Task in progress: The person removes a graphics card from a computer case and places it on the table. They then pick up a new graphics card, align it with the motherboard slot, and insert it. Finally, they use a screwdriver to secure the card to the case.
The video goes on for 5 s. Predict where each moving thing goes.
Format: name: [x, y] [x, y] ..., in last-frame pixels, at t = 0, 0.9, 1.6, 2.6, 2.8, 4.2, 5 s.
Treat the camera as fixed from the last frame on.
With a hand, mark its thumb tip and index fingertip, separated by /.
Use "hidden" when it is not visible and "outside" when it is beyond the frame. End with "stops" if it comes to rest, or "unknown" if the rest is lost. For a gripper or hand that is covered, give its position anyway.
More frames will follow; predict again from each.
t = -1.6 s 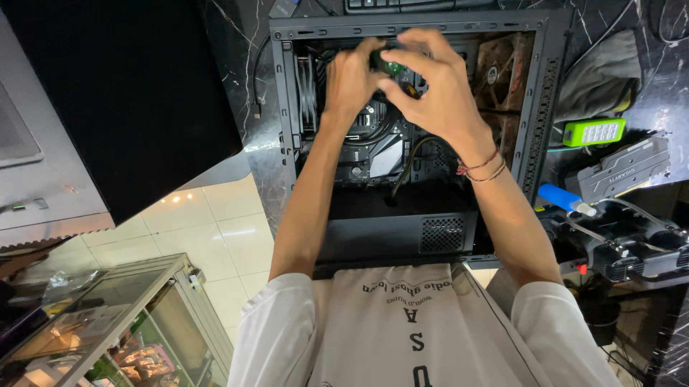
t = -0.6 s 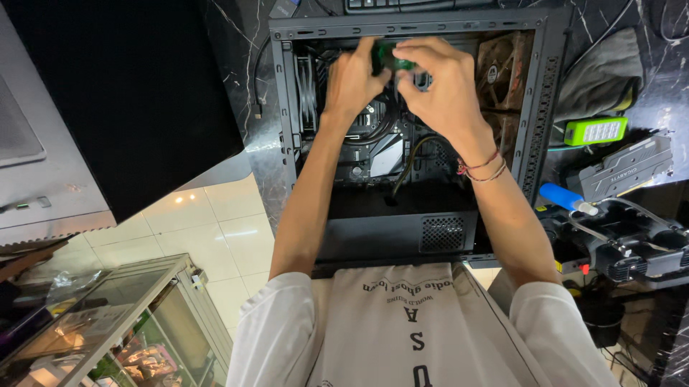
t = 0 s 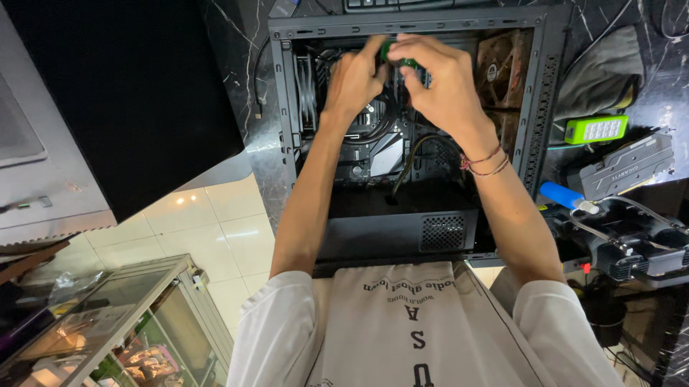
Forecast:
green and black screwdriver: [392, 52] [393, 51] [388, 45] [379, 52] [377, 54] [445, 57] [400, 52]
left hand: [377, 69]/[388, 38] [369, 74]/[361, 64] [365, 73]/[360, 68] [364, 74]/[361, 66] [362, 76]/[360, 68] [357, 48]/[372, 50] [366, 74]/[363, 63]
right hand: [403, 67]/[389, 54] [391, 57]/[416, 45] [373, 50]/[407, 38] [364, 47]/[387, 38] [382, 57]/[385, 39] [468, 63]/[472, 53] [409, 62]/[410, 55]

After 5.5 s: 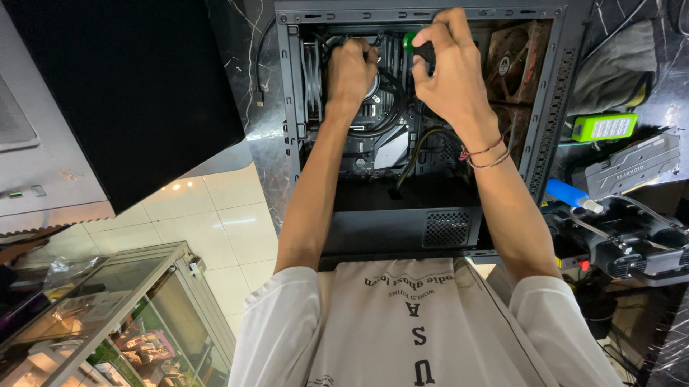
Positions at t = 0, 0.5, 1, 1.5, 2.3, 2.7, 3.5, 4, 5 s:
green and black screwdriver: [410, 42] [408, 45] [409, 45] [408, 46] [426, 42] [430, 46] [433, 52] [436, 52] [438, 53]
left hand: [373, 55]/[376, 60] [372, 60]/[376, 63] [374, 55]/[374, 67] [373, 60]/[376, 63] [379, 37]/[386, 39] [384, 50]/[390, 36] [385, 40]/[376, 51] [377, 43]/[373, 39] [388, 41]/[377, 43]
right hand: [419, 55]/[420, 46] [415, 59]/[418, 51] [417, 58]/[419, 48] [414, 58]/[417, 48] [430, 57]/[435, 49] [436, 60]/[440, 52] [439, 66]/[442, 55] [443, 69]/[446, 57] [446, 73]/[446, 60]

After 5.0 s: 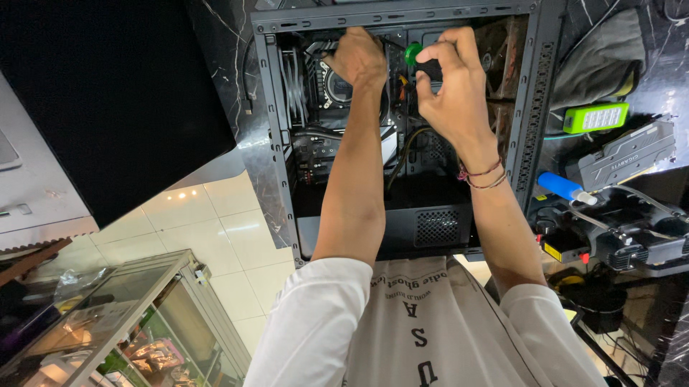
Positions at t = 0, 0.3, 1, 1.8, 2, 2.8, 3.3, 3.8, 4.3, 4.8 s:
left hand: [372, 42]/[362, 45] [365, 49]/[354, 42] [368, 47]/[357, 45] [364, 42]/[358, 48] [361, 44]/[363, 49] [374, 49]/[356, 43] [360, 46]/[356, 50] [360, 51]/[356, 50] [338, 34]/[361, 50] [357, 40]/[362, 49]

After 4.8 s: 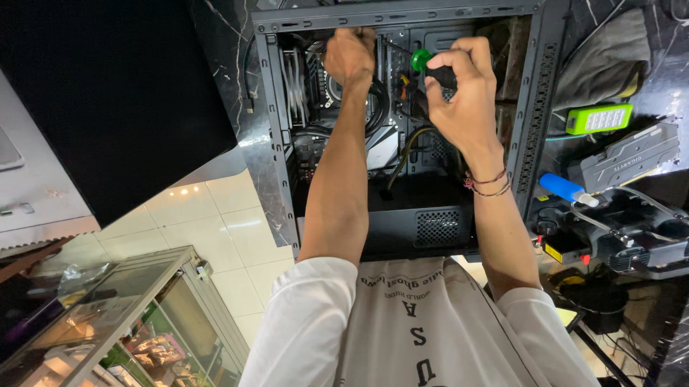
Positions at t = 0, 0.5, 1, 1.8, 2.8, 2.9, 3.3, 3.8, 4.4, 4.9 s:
green and black screwdriver: [422, 60] [399, 48] [393, 46] [389, 44] [415, 59] [423, 65] [421, 86] [425, 110] [454, 127] [500, 153]
left hand: [360, 39]/[365, 48] [362, 29]/[366, 44] [358, 33]/[367, 25] [342, 47]/[354, 36] [339, 41]/[354, 34] [341, 41]/[355, 36] [346, 33]/[371, 37] [366, 35]/[371, 57] [386, 37]/[404, 54] [420, 52]/[442, 49]
right hand: [432, 76]/[433, 66] [411, 62]/[411, 52] [399, 58]/[400, 48] [394, 53]/[399, 46] [433, 72]/[431, 62] [443, 79]/[443, 69] [442, 100]/[447, 89] [442, 126]/[445, 119] [470, 148]/[473, 142] [513, 178]/[523, 172]

